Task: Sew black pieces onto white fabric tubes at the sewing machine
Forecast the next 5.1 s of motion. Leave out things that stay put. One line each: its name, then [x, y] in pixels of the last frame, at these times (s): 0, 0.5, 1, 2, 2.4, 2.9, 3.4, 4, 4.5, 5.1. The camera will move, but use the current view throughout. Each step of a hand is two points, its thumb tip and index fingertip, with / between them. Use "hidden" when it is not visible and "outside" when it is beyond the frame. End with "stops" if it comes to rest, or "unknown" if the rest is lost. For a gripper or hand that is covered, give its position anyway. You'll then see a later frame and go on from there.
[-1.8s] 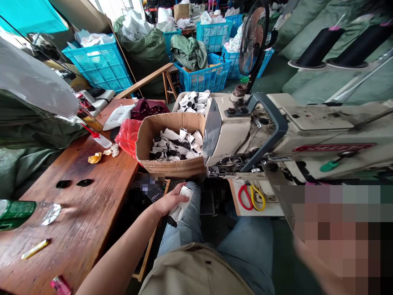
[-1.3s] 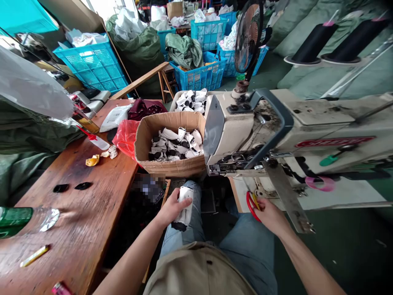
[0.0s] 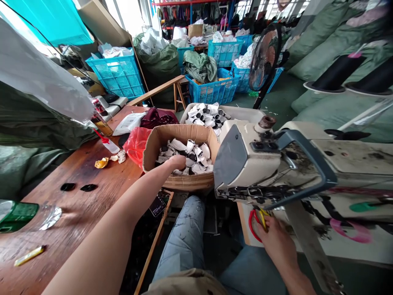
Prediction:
white fabric tube: hidden [195, 236] [196, 289] [183, 273] [144, 264] [119, 269] [184, 274] [204, 282] [190, 290] [145, 255]
small black piece: hidden hidden hidden hidden hidden [146, 235] [191, 232] [206, 238] [201, 237] [197, 248]
left hand: [192, 163]/[190, 160] [180, 251]/[185, 250] [195, 282]/[195, 258] [184, 265]/[185, 255] [141, 249]/[141, 254] [125, 250]/[126, 253] [188, 254]/[186, 257] [204, 266]/[205, 267] [201, 269]/[195, 261] [155, 239]/[157, 240]
right hand: [260, 222]/[263, 220] [208, 229]/[202, 213] [199, 294]/[195, 250] [185, 252]/[187, 257] [158, 233]/[159, 239] [147, 238]/[149, 238] [194, 236]/[191, 238] [209, 234]/[201, 226] [204, 233]/[195, 225] [199, 249]/[201, 254]

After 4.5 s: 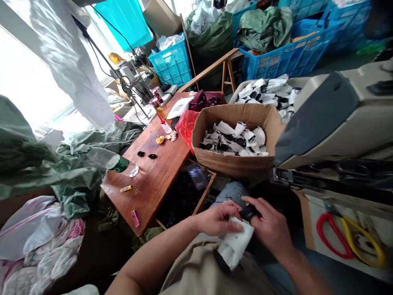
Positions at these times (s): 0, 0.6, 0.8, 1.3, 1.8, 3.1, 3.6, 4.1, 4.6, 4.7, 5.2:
white fabric tube: [234, 244] [191, 211] [190, 196] [216, 212] [270, 267] [260, 262] [257, 261] [262, 262] [273, 290] [268, 289] [262, 277]
small black piece: [247, 212] [240, 223] [237, 221] [253, 223] [281, 253] [264, 245] [262, 247] [269, 246] [280, 260] [276, 259] [270, 245]
left hand: [247, 233]/[240, 227] [200, 203]/[201, 204] [200, 190]/[200, 189] [217, 200]/[218, 201] [269, 258]/[267, 264] [263, 260]/[266, 264] [263, 257]/[260, 255] [274, 255]/[272, 250] [292, 288]/[268, 260] [285, 279]/[265, 257] [274, 259]/[266, 257]
right hand: [252, 210]/[242, 200] [243, 224]/[244, 230] [242, 222]/[243, 228] [257, 225]/[257, 227] [295, 264]/[293, 269] [266, 249]/[271, 253] [269, 252]/[270, 263] [278, 253]/[274, 258] [286, 283]/[293, 285] [283, 277]/[289, 282] [276, 254]/[274, 261]

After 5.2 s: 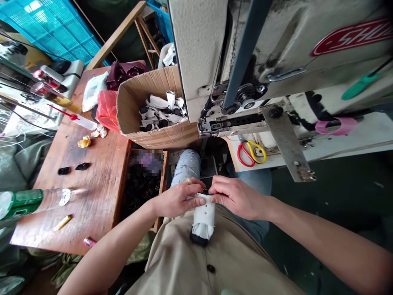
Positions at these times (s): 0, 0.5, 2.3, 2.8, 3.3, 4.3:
white fabric tube: [203, 220] [203, 216] [185, 136] [187, 142] [191, 142] [181, 136]
left hand: [207, 201]/[205, 202] [200, 194]/[200, 202] [191, 128]/[187, 130] [196, 125]/[195, 133] [195, 128]/[189, 131] [198, 132]/[189, 136]
right hand: [209, 196]/[212, 200] [207, 194]/[211, 198] [201, 131]/[200, 143] [203, 131]/[203, 144] [204, 130]/[204, 143] [203, 131]/[200, 141]

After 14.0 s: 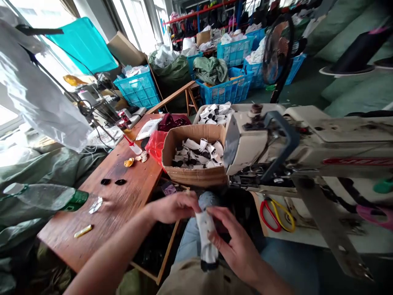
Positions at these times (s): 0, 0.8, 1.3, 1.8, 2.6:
white fabric tube: [207, 239] [213, 266] [190, 252] [141, 269] [189, 268]
small black piece: hidden hidden hidden [161, 226] [201, 233]
left hand: [196, 211]/[197, 216] [218, 257]/[218, 244] [189, 244]/[191, 249] [144, 252]/[146, 260] [188, 236]/[190, 238]
right hand: [213, 231]/[209, 212] [216, 240]/[222, 247] [190, 220]/[194, 232] [163, 229]/[163, 230] [204, 244]/[198, 238]

